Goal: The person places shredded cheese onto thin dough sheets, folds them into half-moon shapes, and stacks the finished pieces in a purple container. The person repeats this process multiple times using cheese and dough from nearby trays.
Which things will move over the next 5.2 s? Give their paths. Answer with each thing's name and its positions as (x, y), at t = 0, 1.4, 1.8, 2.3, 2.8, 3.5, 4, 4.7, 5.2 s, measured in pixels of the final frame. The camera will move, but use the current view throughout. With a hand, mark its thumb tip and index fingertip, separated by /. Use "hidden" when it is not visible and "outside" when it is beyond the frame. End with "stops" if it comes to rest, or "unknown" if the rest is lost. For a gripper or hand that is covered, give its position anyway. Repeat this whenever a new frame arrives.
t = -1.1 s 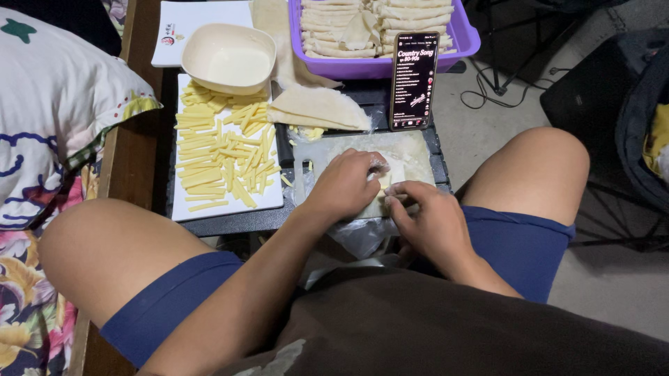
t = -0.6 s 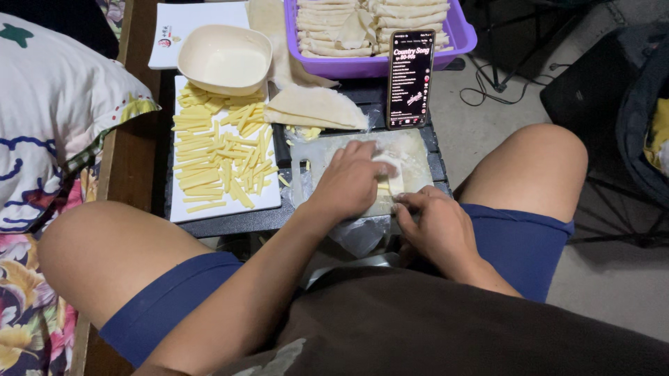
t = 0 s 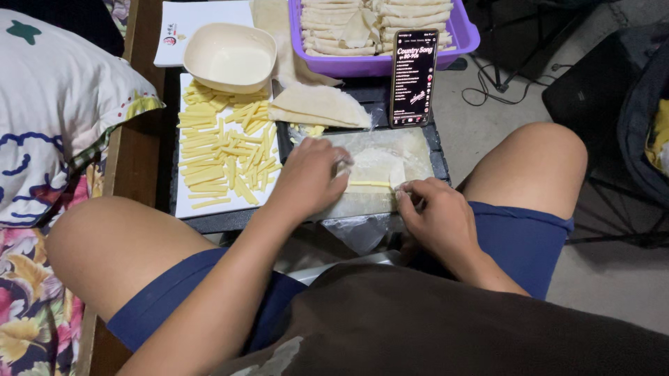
thin dough wrapper: (371, 175) (344, 177) (344, 176) (343, 176) (348, 172) (368, 175) (372, 175) stops
left hand: (341, 178)/(345, 163) (334, 193)/(333, 185) (331, 178)/(331, 172) (338, 184)/(332, 177) (342, 184)/(340, 177) (343, 182)/(338, 176) (358, 187)/(352, 174) (356, 185)/(354, 171) (366, 191)/(364, 178)
right hand: (400, 196)/(405, 191) (353, 195)/(348, 183) (350, 197)/(351, 181) (352, 188)/(355, 172) (356, 184)/(356, 178) (389, 187)/(393, 179) (396, 186)/(396, 178) (386, 192)/(386, 184) (380, 191)/(387, 178)

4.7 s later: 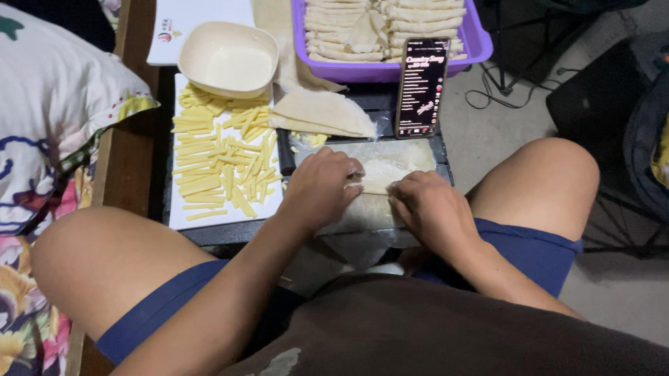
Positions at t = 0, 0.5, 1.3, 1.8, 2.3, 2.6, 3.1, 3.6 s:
thin dough wrapper: (376, 182) (381, 183) (379, 179) (376, 177) (380, 170) (378, 151) (391, 136) (426, 24)
left hand: (362, 193)/(361, 178) (373, 199)/(371, 185) (368, 177)/(360, 164) (364, 180)/(361, 172) (376, 198)/(373, 170) (373, 168)/(369, 142) (378, 127)/(371, 134) (409, 20)/(398, 16)
right hand: (394, 201)/(394, 193) (388, 200)/(395, 186) (403, 186)/(393, 177) (392, 185)/(393, 176) (389, 192)/(393, 171) (382, 179)/(388, 147) (397, 145)/(395, 130) (450, 37)/(453, 23)

